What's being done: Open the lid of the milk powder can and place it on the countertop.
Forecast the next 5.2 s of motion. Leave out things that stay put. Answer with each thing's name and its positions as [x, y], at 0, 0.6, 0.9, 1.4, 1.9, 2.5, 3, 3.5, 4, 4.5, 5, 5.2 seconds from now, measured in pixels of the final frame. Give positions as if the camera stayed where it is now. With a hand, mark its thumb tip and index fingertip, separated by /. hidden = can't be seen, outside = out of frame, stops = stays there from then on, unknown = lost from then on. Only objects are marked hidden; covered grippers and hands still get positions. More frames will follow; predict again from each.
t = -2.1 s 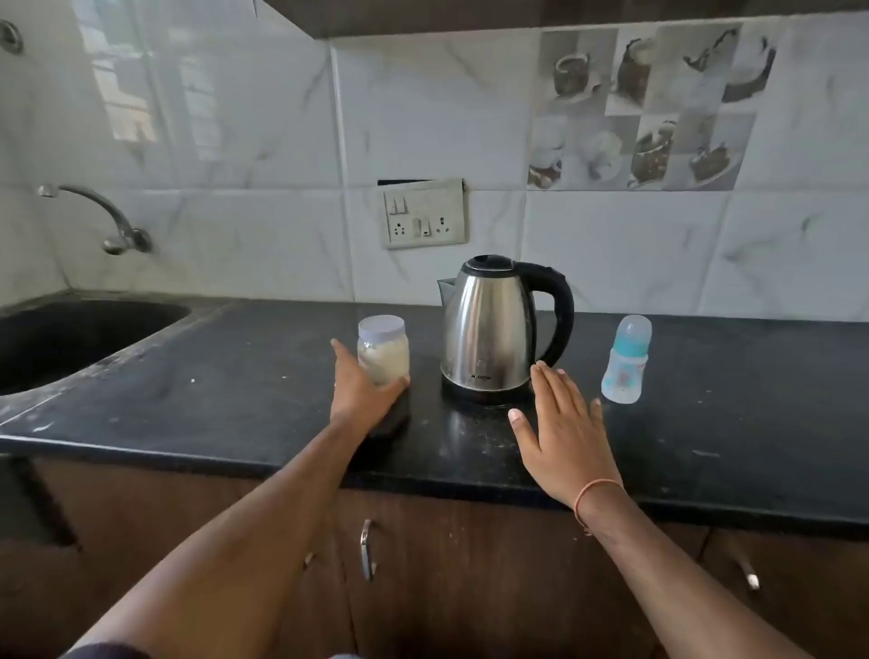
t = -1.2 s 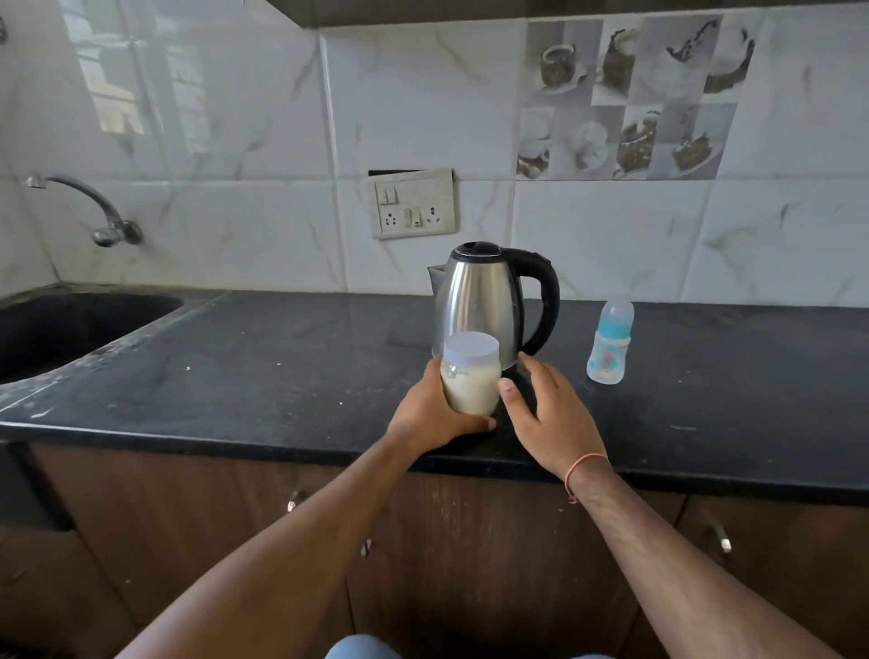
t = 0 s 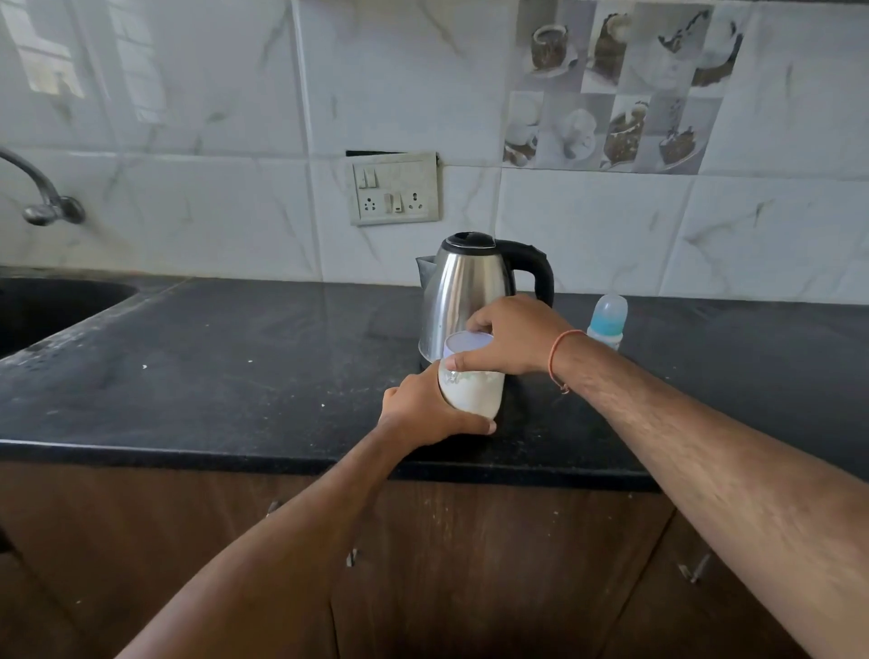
right hand: [444, 364]/[482, 344] [477, 372]/[448, 335] [457, 360]/[475, 326] [475, 362]/[447, 306] [451, 350]/[448, 302] [460, 365]/[435, 310] [456, 356]/[442, 314] [463, 363]/[442, 310] [471, 363]/[445, 313] [464, 365]/[441, 308] [461, 366]/[445, 310] [476, 368]/[447, 319]

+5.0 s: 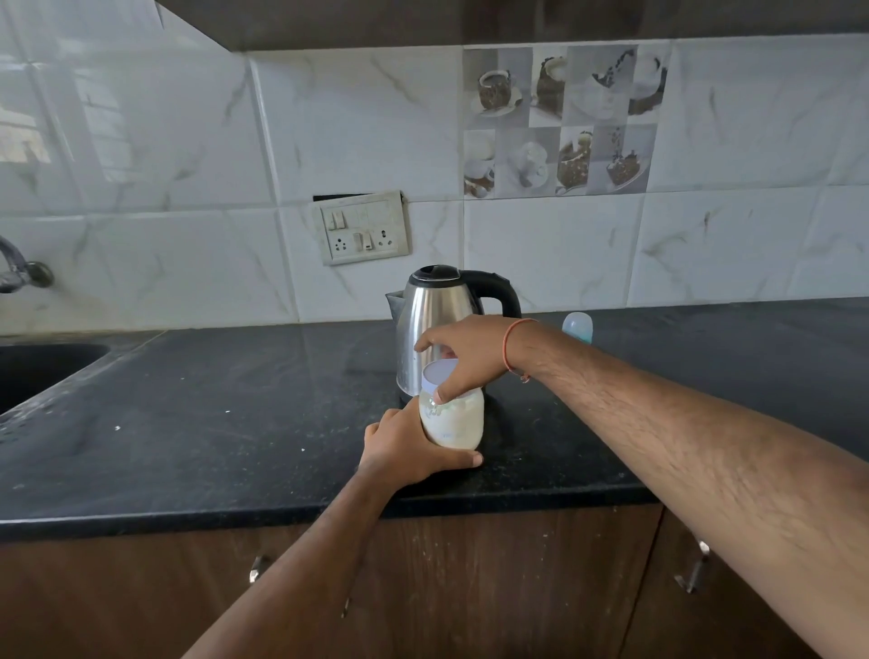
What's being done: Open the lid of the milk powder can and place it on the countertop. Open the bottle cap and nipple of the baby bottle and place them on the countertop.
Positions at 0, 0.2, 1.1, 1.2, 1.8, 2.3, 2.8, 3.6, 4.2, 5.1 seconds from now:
glass jar of milk powder: [452, 414] [451, 414] [450, 412] [451, 411] [443, 406] [394, 410] [365, 411] stops
pale lavender jar lid: [440, 372] [446, 371] [594, 435] [611, 428] [627, 393] stops
printed baby bottle: [566, 383] [566, 383] [566, 383] [566, 383] [566, 383] [579, 375] [546, 397] [505, 432] stops
clear bottle cap: [577, 325] [577, 325] [577, 325] [577, 325] [577, 325] [578, 329] [553, 343] [504, 374] [513, 350] [570, 369]
bottle nipple with teal ring: hidden hidden [577, 342] [577, 342] [577, 342] [577, 342] [552, 356] [504, 393] stops
left hand: [482, 454]/[441, 401] [481, 455]/[442, 403] [483, 456]/[443, 398] [482, 455]/[443, 398] [474, 452]/[424, 393] [420, 457]/[378, 399] [394, 442]/[329, 370] [520, 450]/[507, 412] [519, 451]/[496, 413] [517, 453]/[494, 413]
right hand: [435, 397]/[416, 343] [450, 397]/[419, 351] [582, 457]/[589, 409] [593, 448]/[604, 401] [603, 397]/[625, 368] [568, 366]/[590, 344] [533, 381]/[555, 375] [484, 420]/[499, 390] [508, 369]/[510, 344] [567, 384]/[571, 351]

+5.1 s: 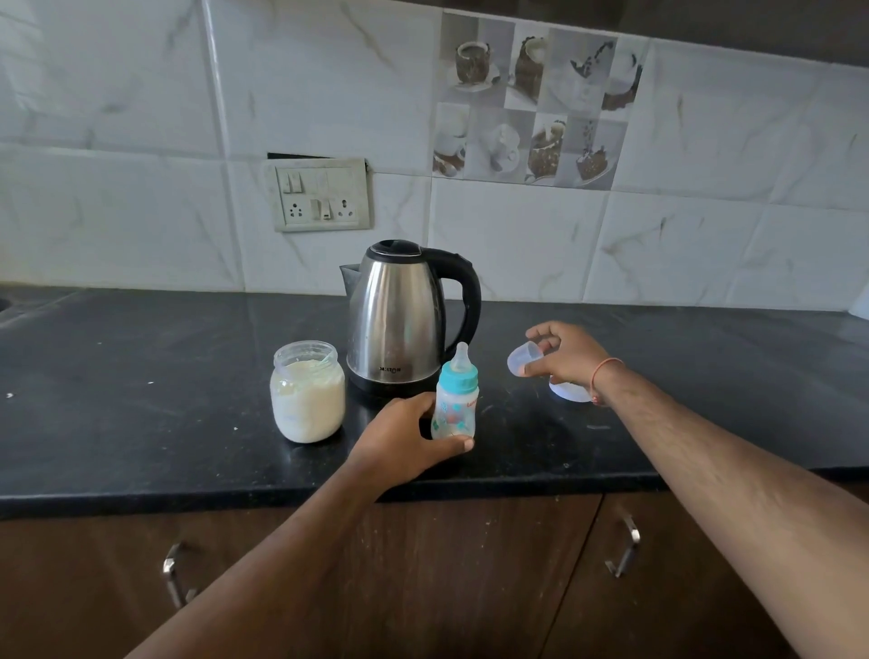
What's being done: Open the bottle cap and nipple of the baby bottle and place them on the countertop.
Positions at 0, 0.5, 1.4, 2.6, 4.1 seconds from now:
clear bottle cap: [525, 359] [513, 374] hidden [510, 378] [510, 378]
right hand: [521, 373]/[528, 340] [511, 388]/[511, 348] [446, 379]/[466, 340] [453, 378]/[470, 333] [456, 371]/[468, 334]

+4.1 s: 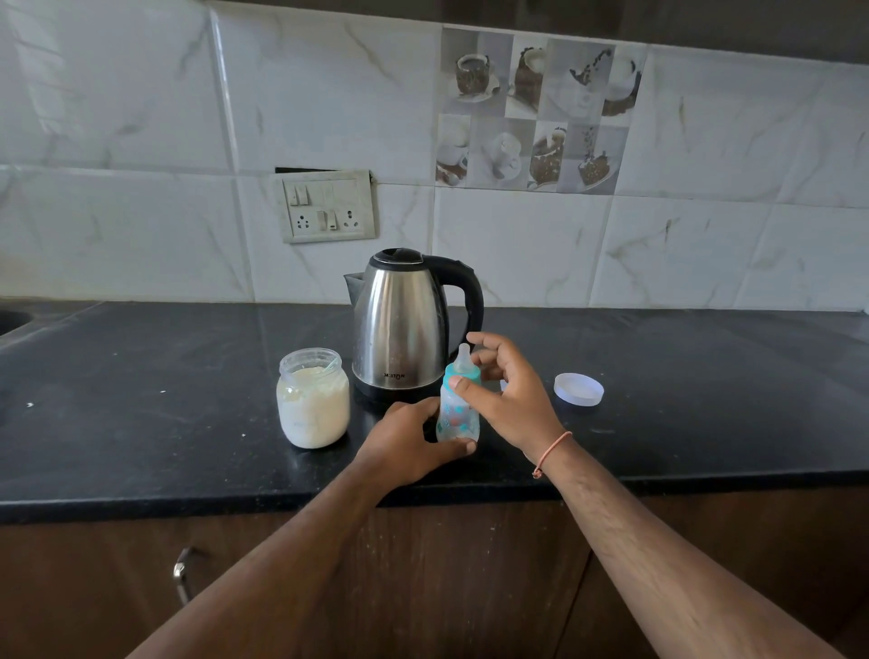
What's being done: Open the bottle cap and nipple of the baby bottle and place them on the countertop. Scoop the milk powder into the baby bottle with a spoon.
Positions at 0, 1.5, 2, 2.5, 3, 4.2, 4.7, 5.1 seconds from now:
printed baby bottle: [458, 416] [459, 417] [459, 413] [459, 412] [459, 412] [439, 407] [425, 407] [420, 407]
bottle nipple with teal ring: [462, 370] [463, 369] [532, 337] [530, 346] [519, 366] stops
left hand: [474, 446]/[455, 412] [475, 446]/[454, 408] [475, 446]/[456, 408] [470, 442]/[451, 400] [469, 442]/[447, 398] [460, 431]/[456, 406] [381, 449]/[357, 413] [351, 421]/[286, 359]
right hand: [457, 376]/[469, 339] [465, 382]/[477, 338] [523, 350]/[524, 325] [518, 360]/[528, 332] [510, 380]/[516, 345] [434, 431]/[447, 388] [419, 426]/[434, 385] [424, 413]/[448, 364]

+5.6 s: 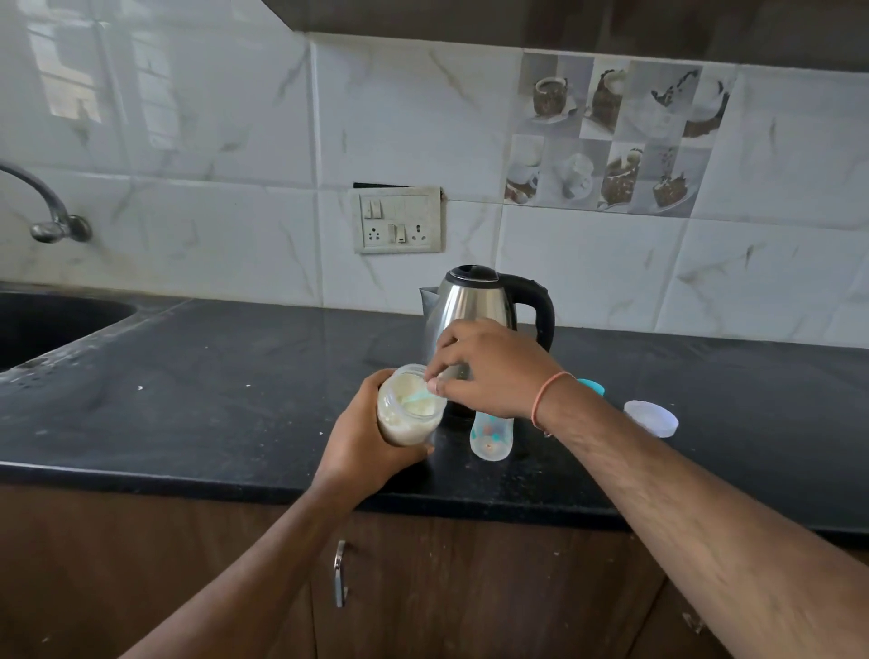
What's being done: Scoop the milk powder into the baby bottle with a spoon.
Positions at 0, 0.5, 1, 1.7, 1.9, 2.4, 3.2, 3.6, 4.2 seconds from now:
glass jar of milk powder: [410, 408] [409, 410] [408, 407] [409, 406] [409, 406] [408, 404] [389, 399] stops
small mint green scoop: [421, 393] [421, 396] [411, 386] [421, 390] [421, 391] [418, 375] [496, 344] [519, 361] [516, 371]
left hand: [433, 452]/[403, 377] [430, 453]/[407, 378] [430, 450]/[402, 376] [432, 450]/[405, 371] [431, 450]/[405, 371] [434, 447]/[402, 370] [418, 411]/[345, 349] [494, 426]/[460, 359] [502, 446]/[483, 404]
right hand: [429, 379]/[425, 377] [429, 398]/[428, 389] [426, 378]/[421, 377] [428, 381]/[431, 390] [429, 377]/[430, 387] [435, 358]/[436, 375] [526, 337]/[517, 351] [551, 351]/[544, 365] [541, 353]/[532, 362]

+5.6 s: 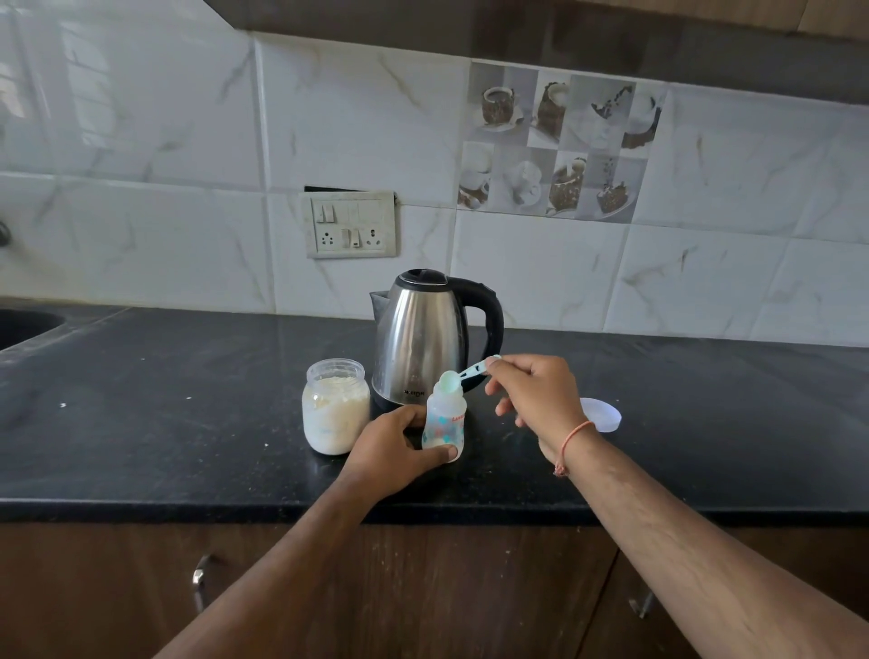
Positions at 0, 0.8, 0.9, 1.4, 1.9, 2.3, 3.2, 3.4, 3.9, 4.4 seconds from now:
small mint green scoop: [464, 374] [391, 337] [371, 347] [358, 388] [353, 389] [357, 373] [461, 353] [471, 364] [468, 368] [457, 383]
left hand: [453, 448]/[434, 408] [372, 431]/[296, 371] [371, 430]/[315, 384] [368, 447]/[335, 380] [371, 447]/[340, 377] [370, 446]/[341, 378] [350, 412]/[295, 361] [397, 428]/[368, 375] [455, 452]/[434, 407] [455, 454]/[433, 411]
right hand: [493, 358]/[482, 369] [420, 319]/[414, 322] [396, 326]/[392, 328] [364, 370]/[364, 375] [358, 374]/[360, 380] [371, 350]/[369, 355] [489, 336]/[486, 350] [498, 342]/[489, 353] [491, 352]/[483, 357] [472, 375]/[469, 376]

